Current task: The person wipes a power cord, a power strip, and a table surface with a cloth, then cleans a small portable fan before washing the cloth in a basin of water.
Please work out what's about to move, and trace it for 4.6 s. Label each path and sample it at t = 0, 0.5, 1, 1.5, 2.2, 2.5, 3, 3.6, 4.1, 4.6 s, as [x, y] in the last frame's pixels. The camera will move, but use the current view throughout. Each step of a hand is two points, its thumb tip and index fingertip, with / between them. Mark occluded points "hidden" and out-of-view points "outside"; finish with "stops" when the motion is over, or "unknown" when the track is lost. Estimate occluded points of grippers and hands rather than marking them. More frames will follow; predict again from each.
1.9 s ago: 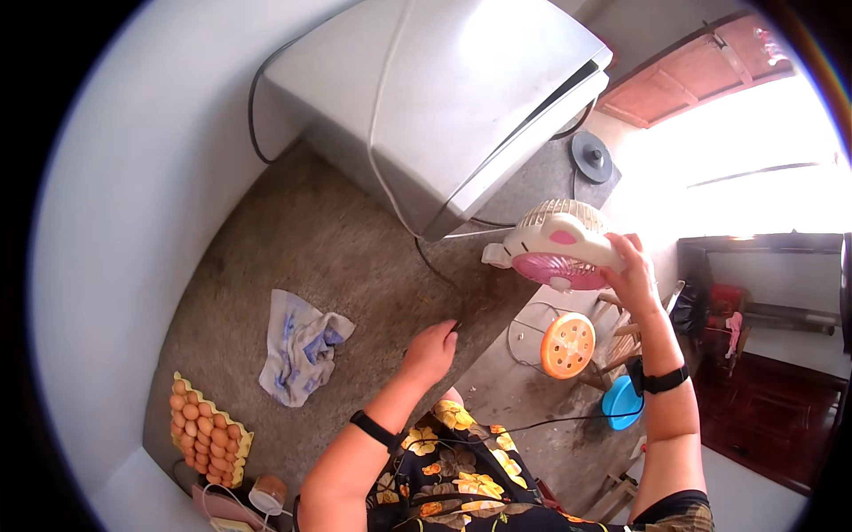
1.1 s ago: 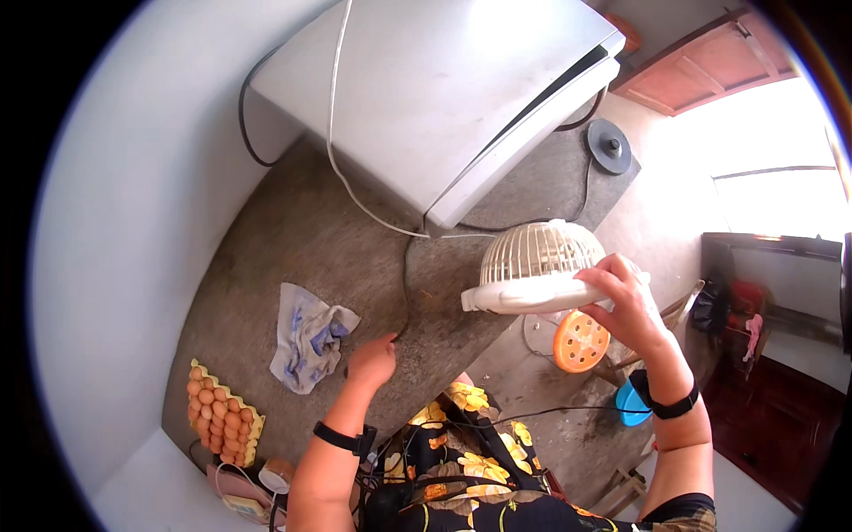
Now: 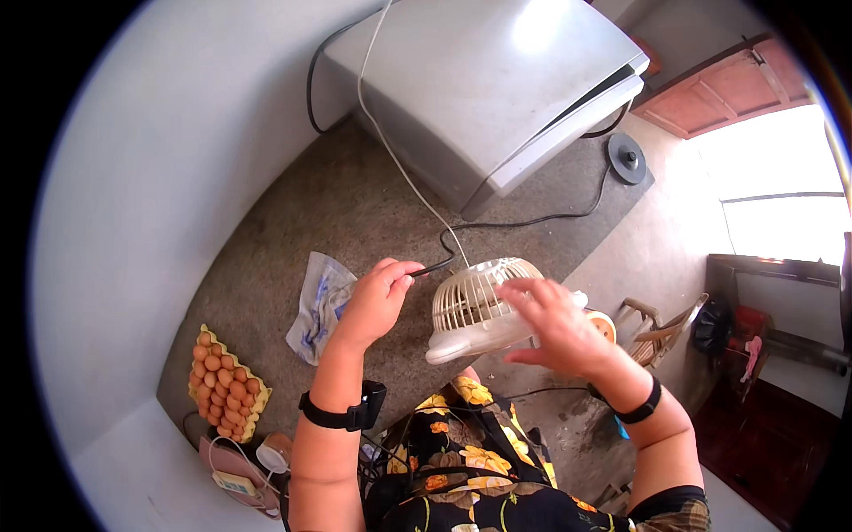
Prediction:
black power cord with plug: [499, 225] [509, 222] [552, 200] [602, 187] [600, 220] [601, 228] [661, 181] [655, 197] [622, 236] [556, 264]
left hand: [410, 279]/[419, 269] [412, 279]/[423, 271] [418, 263]/[426, 250] [421, 269]/[424, 256] [464, 256]/[474, 242] [465, 252]/[472, 245] [443, 258]/[444, 249] [387, 272]/[390, 266] [351, 308]/[333, 288] [361, 310]/[342, 288]
right hand: [520, 329]/[509, 290] [517, 251]/[509, 229] [574, 217]/[573, 214] [658, 206]/[658, 204] [642, 226]/[650, 220] [642, 238]/[651, 233] [675, 224]/[672, 235] [613, 213]/[608, 218] [579, 260]/[600, 248] [533, 337]/[534, 303]

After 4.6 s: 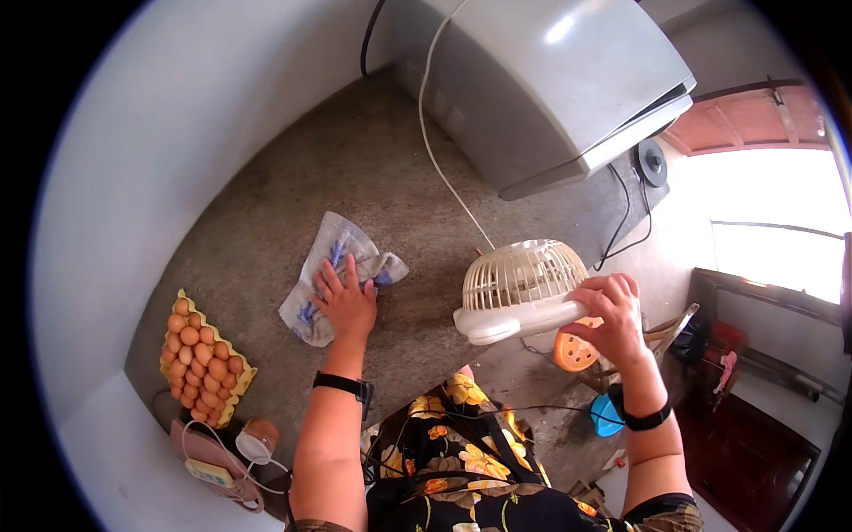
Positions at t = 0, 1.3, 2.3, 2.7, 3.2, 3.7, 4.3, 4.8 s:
white and pink cat-shaped fan: [527, 290] [580, 236] stops
white cloth with blue pattern: [338, 277] [454, 280] [460, 307] [387, 246] [382, 135] [344, 145] [335, 180] [325, 199]
left hand: [368, 284]/[348, 258] [497, 299]/[500, 271] [458, 321]/[452, 301] [396, 296]/[385, 265] [388, 164]/[381, 137] [350, 183]/[334, 153] [340, 224]/[325, 190] [332, 239]/[320, 208]
right hand: [572, 327]/[581, 293] [618, 267]/[640, 245] [483, 322]/[485, 299] [398, 278]/[400, 241] [393, 150]/[409, 114] [349, 162]/[362, 118] [352, 197]/[347, 154] [344, 221]/[337, 181]

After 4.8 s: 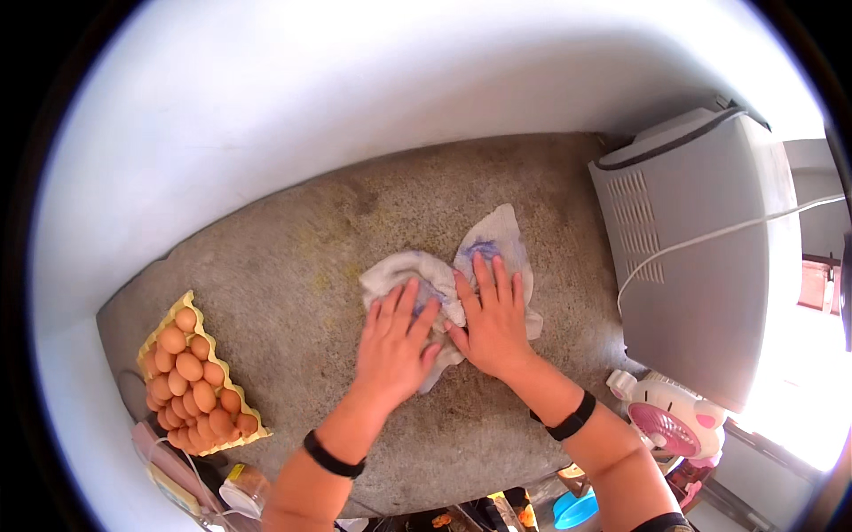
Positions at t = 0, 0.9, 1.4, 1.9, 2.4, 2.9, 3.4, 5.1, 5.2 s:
white cloth with blue pattern: [453, 282] [405, 219] [387, 226] [381, 192] [433, 266] [473, 373] [437, 308] [542, 371] [550, 385]
left hand: [433, 329]/[433, 283] [378, 267]/[363, 223] [363, 277]/[344, 231] [358, 251]/[339, 209] [407, 340]/[396, 298] [448, 451]/[443, 421] [424, 402]/[417, 370] [556, 447]/[572, 425] [597, 458]/[608, 441]
right hand: [454, 308]/[467, 254] [388, 252]/[399, 195] [369, 249]/[381, 195] [366, 230]/[375, 178] [425, 312]/[426, 260] [456, 432]/[467, 400] [430, 377]/[444, 340] [565, 432]/[591, 412] [562, 439]/[578, 422]

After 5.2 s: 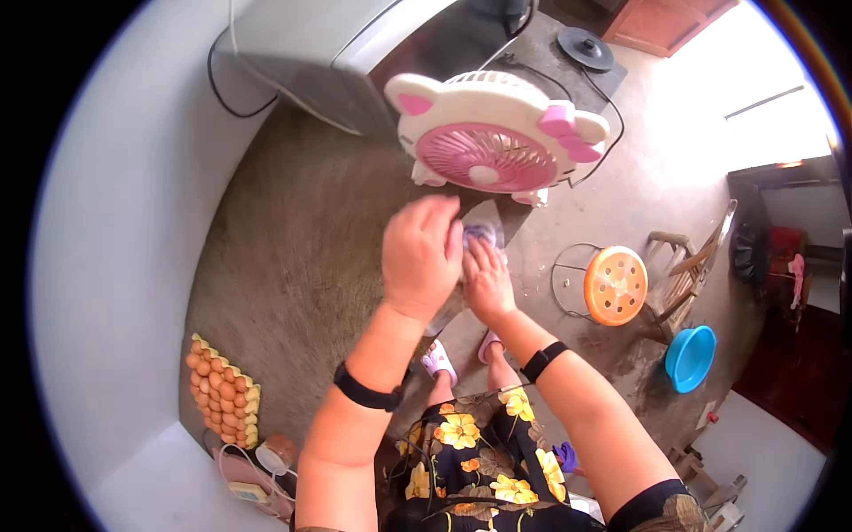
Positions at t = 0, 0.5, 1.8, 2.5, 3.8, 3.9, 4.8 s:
white and pink cat-shaped fan: [493, 137] [499, 140] [548, 146] [510, 124] stops
white cloth with blue pattern: [481, 239] [450, 309] [540, 349] [614, 385] [674, 356] stops
left hand: [460, 251]/[454, 226] [523, 116]/[519, 92] [717, 162]/[726, 139] [659, 391]/[654, 381] [732, 343]/[727, 338] [738, 338]/[732, 332] [730, 316]/[729, 321]
right hand: [471, 268]/[468, 241] [527, 338]/[524, 311] [614, 377]/[616, 367] [693, 411]/[688, 405] [713, 402]/[710, 395] [721, 389]/[718, 383] [691, 394]/[692, 395]

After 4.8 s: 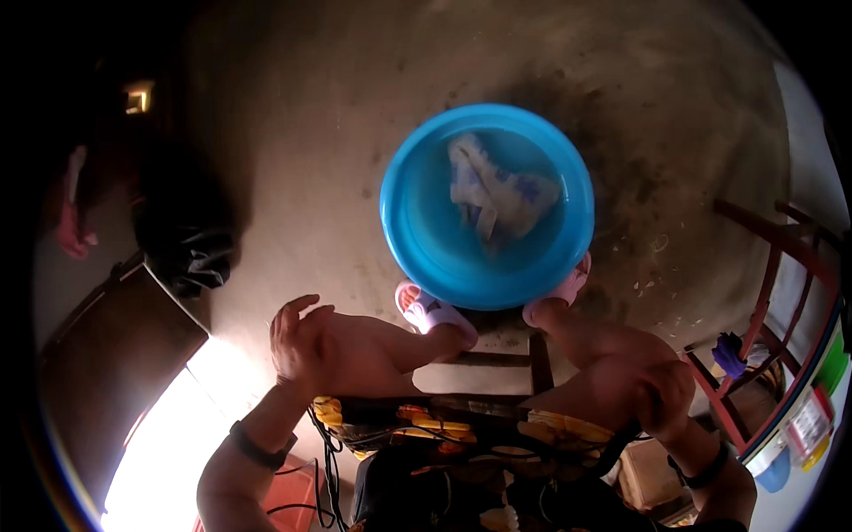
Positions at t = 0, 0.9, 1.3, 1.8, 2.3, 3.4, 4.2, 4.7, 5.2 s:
left hand: [325, 336]/[329, 314] [328, 449]/[322, 458] [436, 407]/[440, 395] unknown
right hand: [644, 384]/[647, 371] [564, 454]/[574, 448] [552, 465]/[561, 459] [548, 418]/[549, 403] [539, 437]/[549, 422] unknown

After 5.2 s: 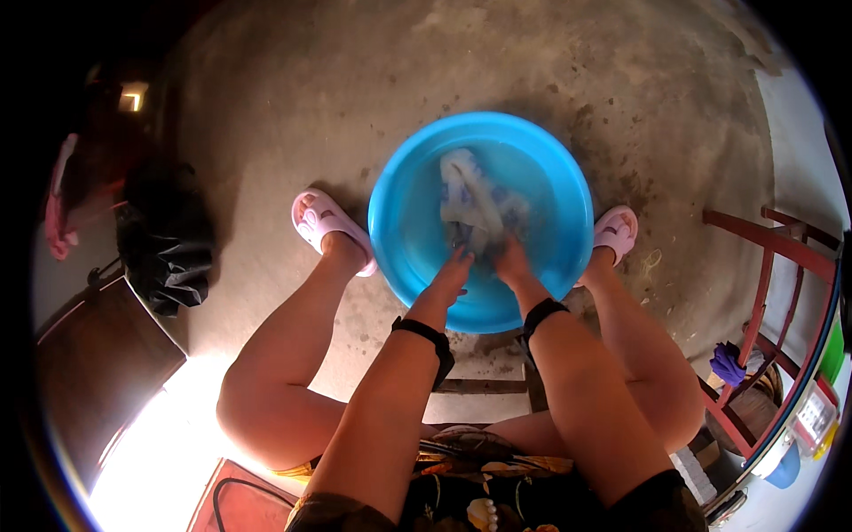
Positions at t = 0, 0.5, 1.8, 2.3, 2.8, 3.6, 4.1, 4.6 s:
white cloth with blue pattern: [479, 206] [468, 215] [476, 230] [450, 250] [488, 239] [454, 247] [475, 256] [475, 246]
left hand: [475, 252]/[465, 248] [460, 234]/[467, 237] [445, 248]/[439, 244] [443, 232]/[452, 230] [475, 229]/[482, 237] [431, 240]/[430, 235] [436, 230]/[449, 234] [468, 219]/[470, 226]
right hand: [491, 248]/[504, 227] [467, 244]/[467, 256] [463, 251]/[470, 214] [443, 259]/[445, 261] [489, 220]/[487, 233] [497, 254]/[508, 228] [448, 244]/[446, 248] [482, 221]/[478, 238]

